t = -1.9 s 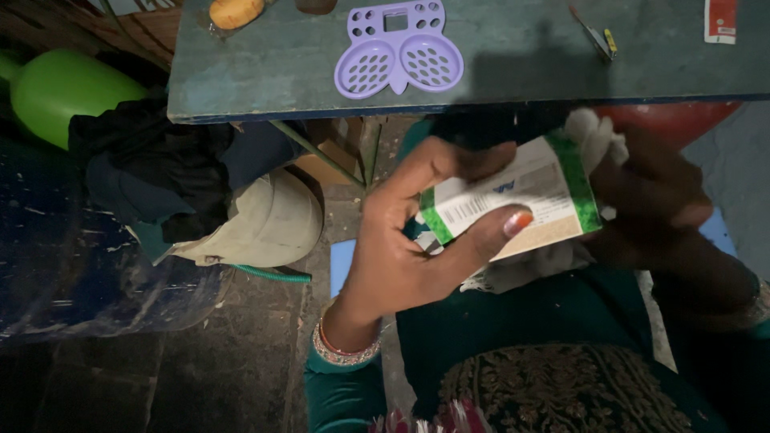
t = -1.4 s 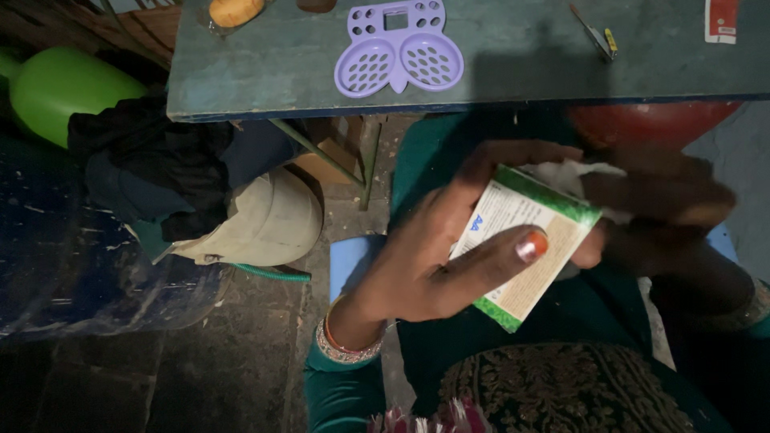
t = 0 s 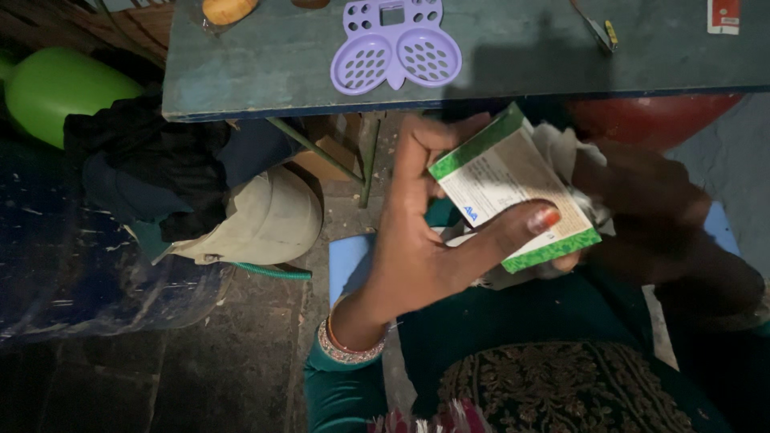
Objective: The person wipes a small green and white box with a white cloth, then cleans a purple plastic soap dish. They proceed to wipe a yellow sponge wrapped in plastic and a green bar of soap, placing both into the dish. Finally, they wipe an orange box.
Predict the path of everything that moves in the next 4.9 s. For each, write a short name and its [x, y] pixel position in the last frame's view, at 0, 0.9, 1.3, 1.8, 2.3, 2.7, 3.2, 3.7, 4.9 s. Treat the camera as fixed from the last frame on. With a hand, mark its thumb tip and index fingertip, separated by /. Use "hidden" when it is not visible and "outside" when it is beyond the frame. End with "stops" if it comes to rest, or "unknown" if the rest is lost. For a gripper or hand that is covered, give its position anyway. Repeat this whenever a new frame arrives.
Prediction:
small green and white soap box: [515, 190] [543, 276] [534, 242] [521, 193] [513, 209] [506, 198] [447, 170] [514, 175] [519, 214]
white cloth: [575, 180] [526, 211] [539, 183] [597, 170] [587, 188] [596, 186] [526, 211] [604, 201] [621, 184]
left hand: [537, 221]/[481, 154] [568, 300]/[567, 183] [556, 264]/[539, 155] [523, 201]/[484, 98] [526, 211]/[522, 127] [515, 190]/[508, 129] [429, 167]/[413, 115] [515, 206]/[455, 131] [529, 219]/[520, 128]
right hand: [558, 227]/[561, 157] [613, 303]/[567, 217] [556, 274]/[542, 168] [548, 236]/[631, 156] [552, 235]/[577, 143] [564, 216]/[613, 157] [479, 274]/[491, 212] [580, 235]/[589, 179] [583, 220]/[583, 167]

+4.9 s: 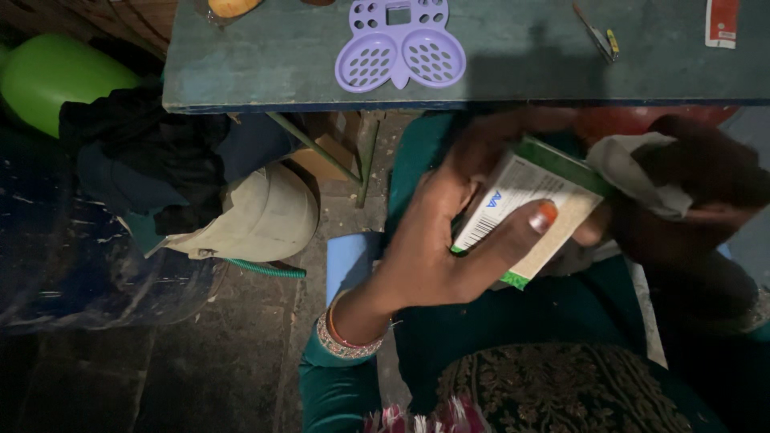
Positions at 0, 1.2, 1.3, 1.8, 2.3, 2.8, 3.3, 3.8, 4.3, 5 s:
small green and white soap box: [529, 210] [495, 179] [494, 178] [488, 175] [482, 168] [507, 117] [500, 122] [562, 146] [569, 174] [523, 196]
white cloth: [626, 186] [488, 247] [505, 235] [499, 227] [529, 235] [520, 228] [525, 227] [545, 237] [548, 247] [548, 262]
left hand: [539, 215]/[533, 126] [441, 188]/[477, 110] [468, 202]/[485, 114] [466, 187]/[470, 112] [513, 158]/[481, 99] [518, 165]/[465, 78] [490, 150]/[455, 83] [530, 177]/[518, 123] [536, 206]/[532, 122] [540, 185]/[525, 149]
right hand: [587, 220]/[588, 168] [488, 266]/[477, 252] [494, 245]/[488, 232] [488, 260]/[479, 235] [494, 219]/[508, 148] [520, 188]/[522, 160] [546, 209]/[547, 185] [566, 203]/[564, 140] [554, 226]/[540, 177] [552, 206]/[526, 183]

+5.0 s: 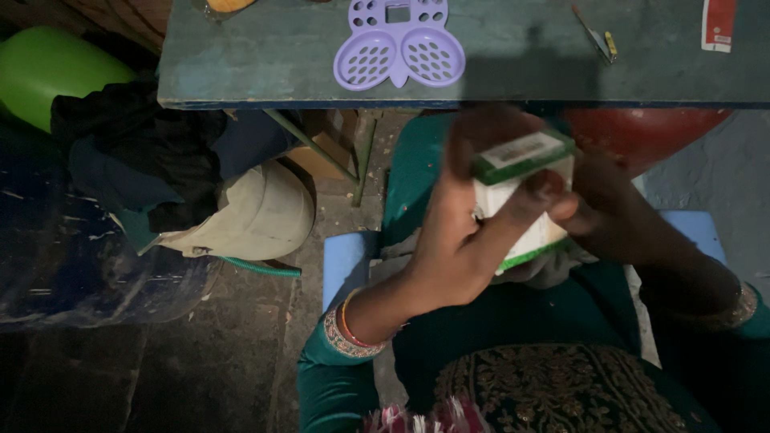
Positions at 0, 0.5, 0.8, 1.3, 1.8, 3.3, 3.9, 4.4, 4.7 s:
small green and white soap box: [523, 198] [463, 153] [484, 166] [483, 181] [497, 179] [505, 162] [494, 147] [526, 146] [510, 172]
white cloth: [547, 265] [501, 238] [519, 239] [506, 238] [512, 222] [513, 222] [523, 251] [527, 251] [533, 249]
left hand: [541, 188]/[525, 151] [431, 124]/[426, 81] [456, 145]/[483, 109] [463, 150]/[501, 114] [476, 161]/[516, 121] [482, 164]/[490, 80] [507, 173]/[462, 92] [505, 178]/[473, 80] [512, 176]/[457, 61]
right hand: [552, 208]/[525, 185] [495, 216]/[487, 169] [501, 185]/[513, 117] [492, 241]/[497, 215] [481, 225]/[503, 181] [490, 237]/[504, 196] [502, 189]/[509, 158] [512, 207]/[522, 127] [575, 184]/[557, 172]

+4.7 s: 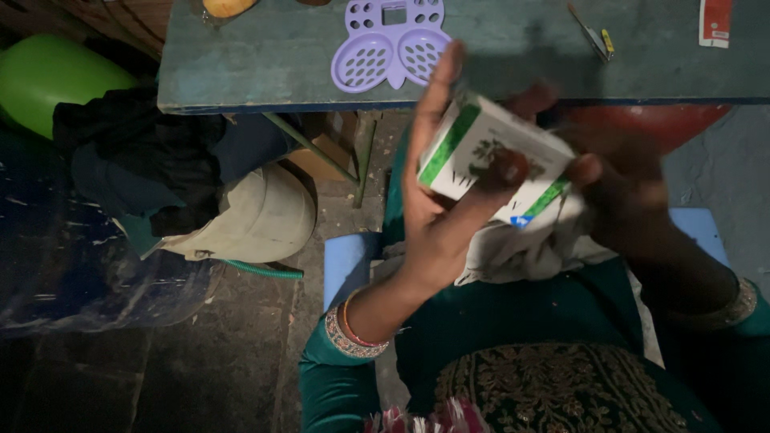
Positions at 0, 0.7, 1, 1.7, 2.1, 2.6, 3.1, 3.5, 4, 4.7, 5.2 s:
small green and white soap box: [496, 162] [436, 150] [441, 143] [470, 91] [321, 74] [304, 61] stops
white cloth: [529, 247] [503, 249] [504, 246] [491, 228] [538, 219] [541, 204] [572, 182] [589, 186] [558, 237] [550, 241] [548, 218]
purple plastic soap dish: [396, 42] [396, 42] [396, 42] [396, 42] [396, 42] [396, 42] [417, 43] [502, 34] hidden hidden [605, 75]
left hand: [507, 173]/[452, 61] [409, 147]/[437, 91] [425, 131]/[443, 87] [435, 96]/[425, 41] [281, 66]/[290, 58] [280, 52]/[240, 41] [415, 138]/[398, 67] [443, 70]/[428, 41] [529, 189]/[541, 152] [512, 187]/[517, 140] [462, 125]/[394, 60]
right hand: [571, 181]/[553, 171] [471, 215]/[477, 171] [483, 210]/[479, 164] [505, 182]/[487, 149] [616, 142]/[582, 139] [642, 101]/[622, 136] [668, 166]/[721, 37] [687, 133]/[731, 45] [563, 186]/[556, 145] [571, 157]/[579, 94] [672, 124]/[679, 53]

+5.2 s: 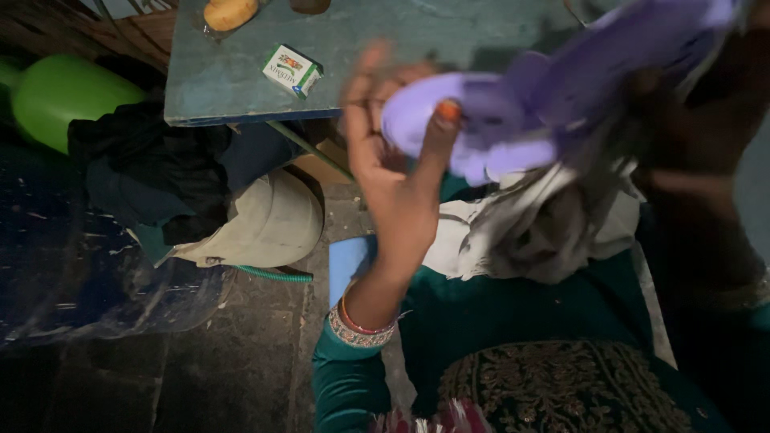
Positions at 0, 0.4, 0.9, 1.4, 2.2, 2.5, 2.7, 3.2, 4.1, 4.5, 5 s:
white cloth: [547, 216] [517, 208] [497, 216] [488, 226] [516, 240] [546, 243] [550, 244] [552, 244] [543, 234] [507, 227] [519, 204]
purple plastic soap dish: hidden [446, 100] hidden [435, 82] [493, 94] [514, 124] [521, 123] [519, 121] [478, 105] [414, 82] [403, 68]
left hand: [454, 128]/[386, 65] [425, 127]/[457, 107] [421, 124]/[412, 66] [412, 112]/[416, 69] [489, 141]/[479, 82] [518, 165]/[553, 158] [524, 170]/[532, 159] [515, 158]/[529, 124] [461, 147]/[471, 87] [373, 116]/[400, 80] [382, 52]/[396, 63]
right hand: [671, 119]/[676, 46] [500, 194]/[501, 137] [471, 224]/[483, 102] [497, 236]/[467, 177] [494, 159]/[493, 90] [519, 147]/[549, 52] [558, 190]/[550, 94] [504, 175]/[535, 74] [547, 138]/[564, 36] [490, 168]/[491, 92] [545, 125]/[528, 98]

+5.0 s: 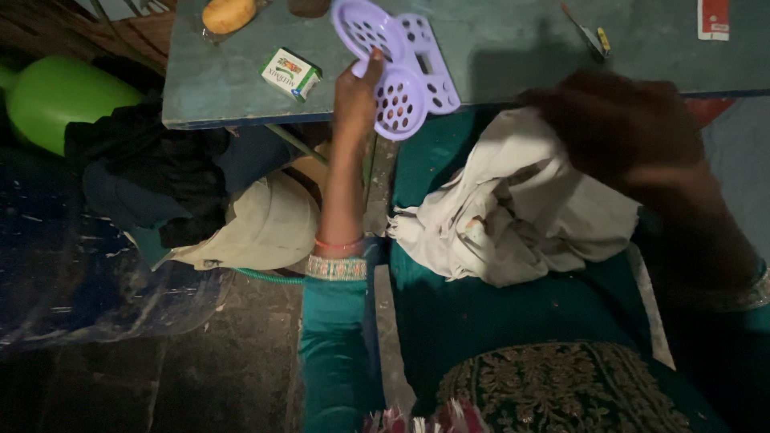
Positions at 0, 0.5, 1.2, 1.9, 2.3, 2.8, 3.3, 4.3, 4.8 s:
white cloth: [517, 204] [518, 220] [512, 223] [515, 223] [516, 221] [513, 220] [521, 200] [522, 206] [489, 208]
purple plastic soap dish: [397, 70] [407, 45] [408, 35] stops
yellow sponge wrapped in plastic: [229, 14] [229, 14] [229, 14] [232, 6] [234, 2] [212, 36] [187, 49] hidden [557, 157]
left hand: [377, 54]/[392, 64] [391, 38]/[338, 0] [366, 61]/[327, 17] [272, 32]/[236, 1] [244, 45]/[198, 0] [231, 47]/[183, 34] [194, 50]/[174, 51] [419, 94]/[472, 81] [558, 198]/[548, 160]
right hand: [542, 125]/[524, 98] [533, 156]/[533, 130] [518, 177]/[510, 155] [518, 174]/[511, 153] [516, 174]/[508, 158] [520, 160]/[513, 139] [577, 91]/[578, 129] [509, 184]/[491, 128] [572, 140]/[568, 58]

